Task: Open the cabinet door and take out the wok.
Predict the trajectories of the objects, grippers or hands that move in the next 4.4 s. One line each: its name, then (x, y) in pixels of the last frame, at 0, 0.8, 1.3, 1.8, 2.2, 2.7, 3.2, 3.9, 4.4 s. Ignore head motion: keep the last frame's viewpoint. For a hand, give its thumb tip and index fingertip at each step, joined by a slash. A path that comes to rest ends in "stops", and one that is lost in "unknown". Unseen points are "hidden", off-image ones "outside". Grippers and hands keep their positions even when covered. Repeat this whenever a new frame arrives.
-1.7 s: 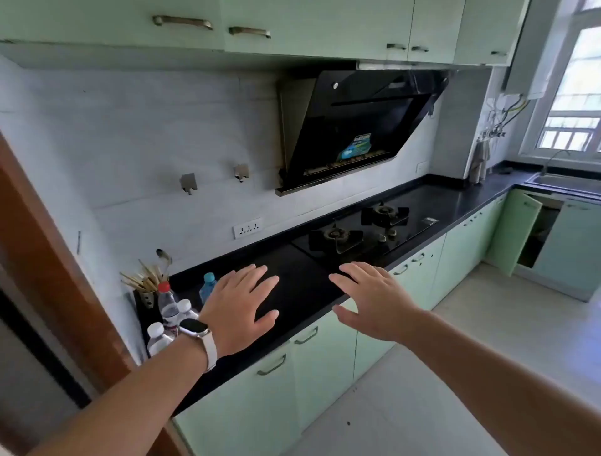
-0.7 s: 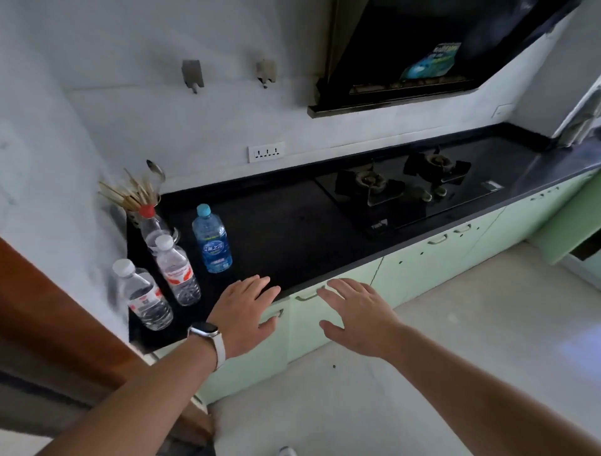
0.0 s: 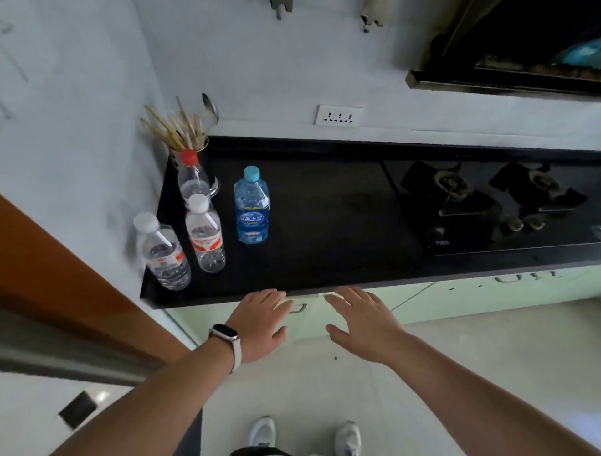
light green cabinet door: (214, 318) (214, 318) (228, 324) (237, 324) (231, 326) (232, 330) (226, 332) (222, 371) (206, 381)
left hand: (279, 336)/(284, 312) (310, 332)/(298, 312) (306, 327)/(296, 306) (307, 345)/(293, 322) (310, 347)/(299, 316) (318, 344)/(298, 333) (319, 354)/(298, 347) (280, 439)/(262, 432) outside
right hand: (327, 323)/(326, 291) (327, 304)/(303, 287) (318, 302)/(297, 284) stops

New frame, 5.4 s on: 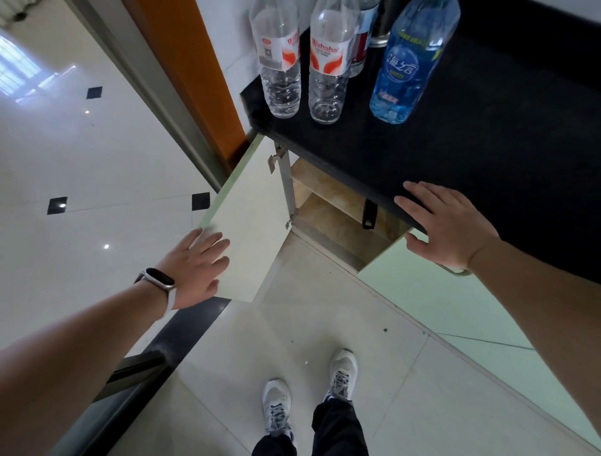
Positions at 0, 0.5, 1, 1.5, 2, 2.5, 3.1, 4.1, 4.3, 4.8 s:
light green cabinet door: (248, 224) (234, 216) stops
black wok with handle: (370, 213) (370, 213) (370, 213) (371, 208) (364, 198) (352, 199) (352, 203) (329, 222) (323, 235) (311, 291)
left hand: (207, 283)/(210, 265) (301, 264)/(300, 248) (346, 219)/(345, 207) (363, 212)/(366, 206) (369, 223)/(367, 219) (368, 252)/(364, 251) (375, 248)/(370, 246) (362, 296)/(356, 292) (357, 315)/(351, 311) (365, 407)/(360, 398)
right hand: (410, 236)/(404, 200) (407, 231)/(406, 200) (360, 223)/(379, 211) (362, 214)/(367, 215) (354, 244)/(363, 243) (354, 279)/(361, 269) (363, 271)/(363, 268) (357, 324)/(361, 327) (351, 345)/(357, 350) (361, 454)/outside

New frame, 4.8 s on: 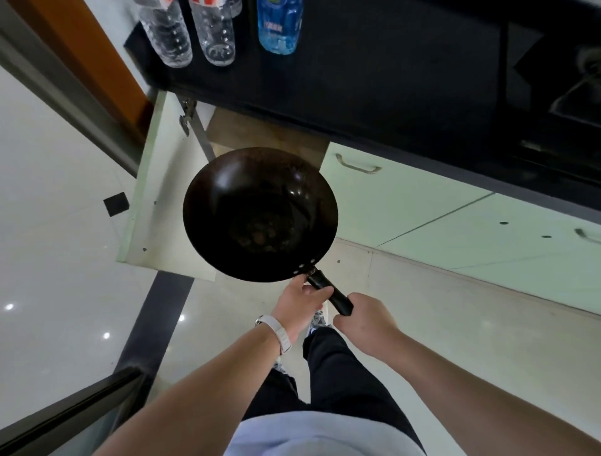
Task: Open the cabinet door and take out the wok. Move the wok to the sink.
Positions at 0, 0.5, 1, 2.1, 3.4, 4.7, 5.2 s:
black wok with handle: (260, 214) (246, 225) (391, 113) outside outside outside outside
left hand: (332, 286)/(327, 284) (360, 337)/(350, 318) (483, 296)/(479, 279) outside outside outside outside
right hand: (339, 318)/(349, 319) (379, 370)/(395, 373) (487, 344)/(488, 341) outside outside outside outside

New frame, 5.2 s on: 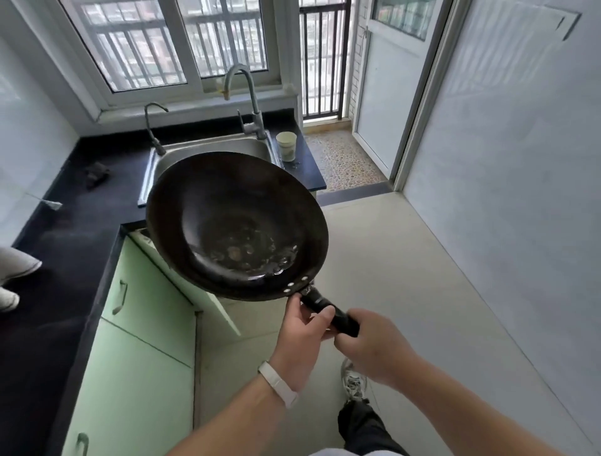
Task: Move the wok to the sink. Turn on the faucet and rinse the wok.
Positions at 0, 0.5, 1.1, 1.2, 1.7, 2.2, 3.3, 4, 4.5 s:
black wok with handle: (237, 227) (266, 152) (231, 133) (222, 133) (200, 132) (204, 132) (221, 138) (220, 138) (215, 140)
left hand: (330, 312)/(324, 295) (339, 205)/(331, 201) (292, 160)/(289, 163) (279, 158)/(277, 160) (247, 152)/(246, 153) (244, 149)/(242, 149) (237, 118)/(241, 110) (220, 120)/(225, 116) (239, 145)/(242, 140)
right hand: (341, 336)/(350, 341) (350, 219)/(354, 221) (302, 176)/(307, 173) (290, 171)/(294, 167) (255, 158)/(259, 159) (262, 155)/(264, 153) (273, 152)/(274, 144) (273, 151)/(273, 148) (268, 154)/(269, 152)

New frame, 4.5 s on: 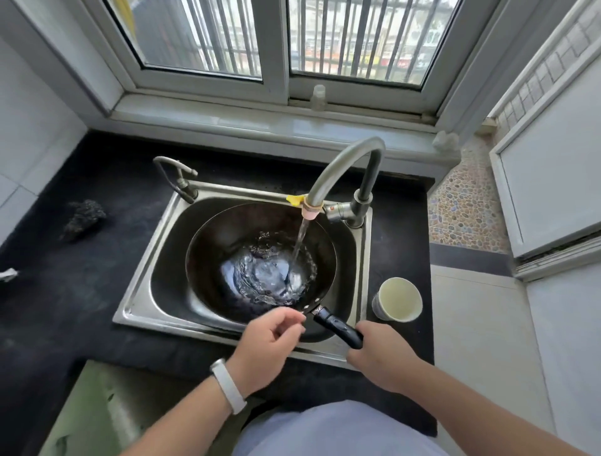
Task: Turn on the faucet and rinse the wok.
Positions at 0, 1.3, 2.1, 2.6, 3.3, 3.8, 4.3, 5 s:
black wok with handle: (261, 265) (221, 255) (240, 274) (249, 254) (262, 225) (269, 236) (264, 271) (251, 240)
left hand: (296, 328)/(306, 325) (311, 327)/(304, 322) (319, 340)/(314, 343) (330, 327)/(326, 326) (344, 304)/(343, 297) (351, 306)/(349, 300) (339, 324)/(339, 323) (317, 322)/(313, 315)
right hand: (349, 352)/(351, 349) (317, 363)/(320, 361) (328, 378)/(326, 375) (340, 356)/(346, 354) (352, 324)/(363, 320) (359, 324)/(367, 315) (349, 344)/(355, 336) (324, 353)/(330, 352)

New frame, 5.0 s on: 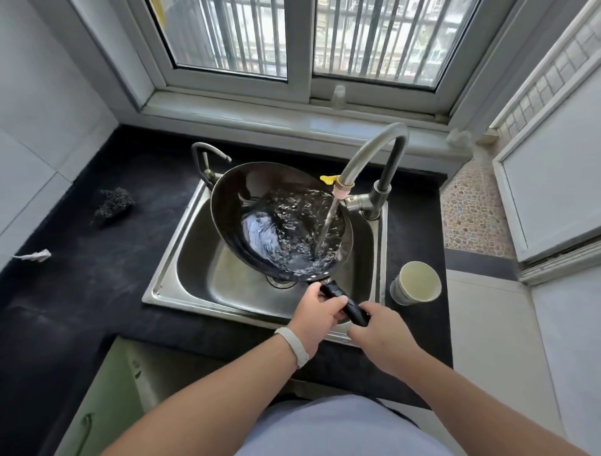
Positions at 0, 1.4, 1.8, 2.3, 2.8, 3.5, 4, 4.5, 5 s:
black wok with handle: (281, 222) (276, 209) (277, 219) (276, 261) (280, 270) (268, 250) (277, 233) (282, 237) (287, 245)
left hand: (343, 300)/(338, 293) (341, 272)/(338, 261) (344, 281)/(342, 270) (336, 318)/(338, 312) (328, 333)/(329, 325) (319, 313)/(326, 306) (337, 305)/(334, 302) (337, 299)/(331, 296) (328, 301)/(329, 296)
right hand: (351, 327)/(356, 326) (348, 291)/(351, 286) (352, 299)/(358, 296) (350, 337)/(355, 335) (342, 357)/(346, 359) (338, 350)/(333, 351) (351, 337)/(353, 335) (349, 337)/(354, 335) (342, 340)/(343, 334)

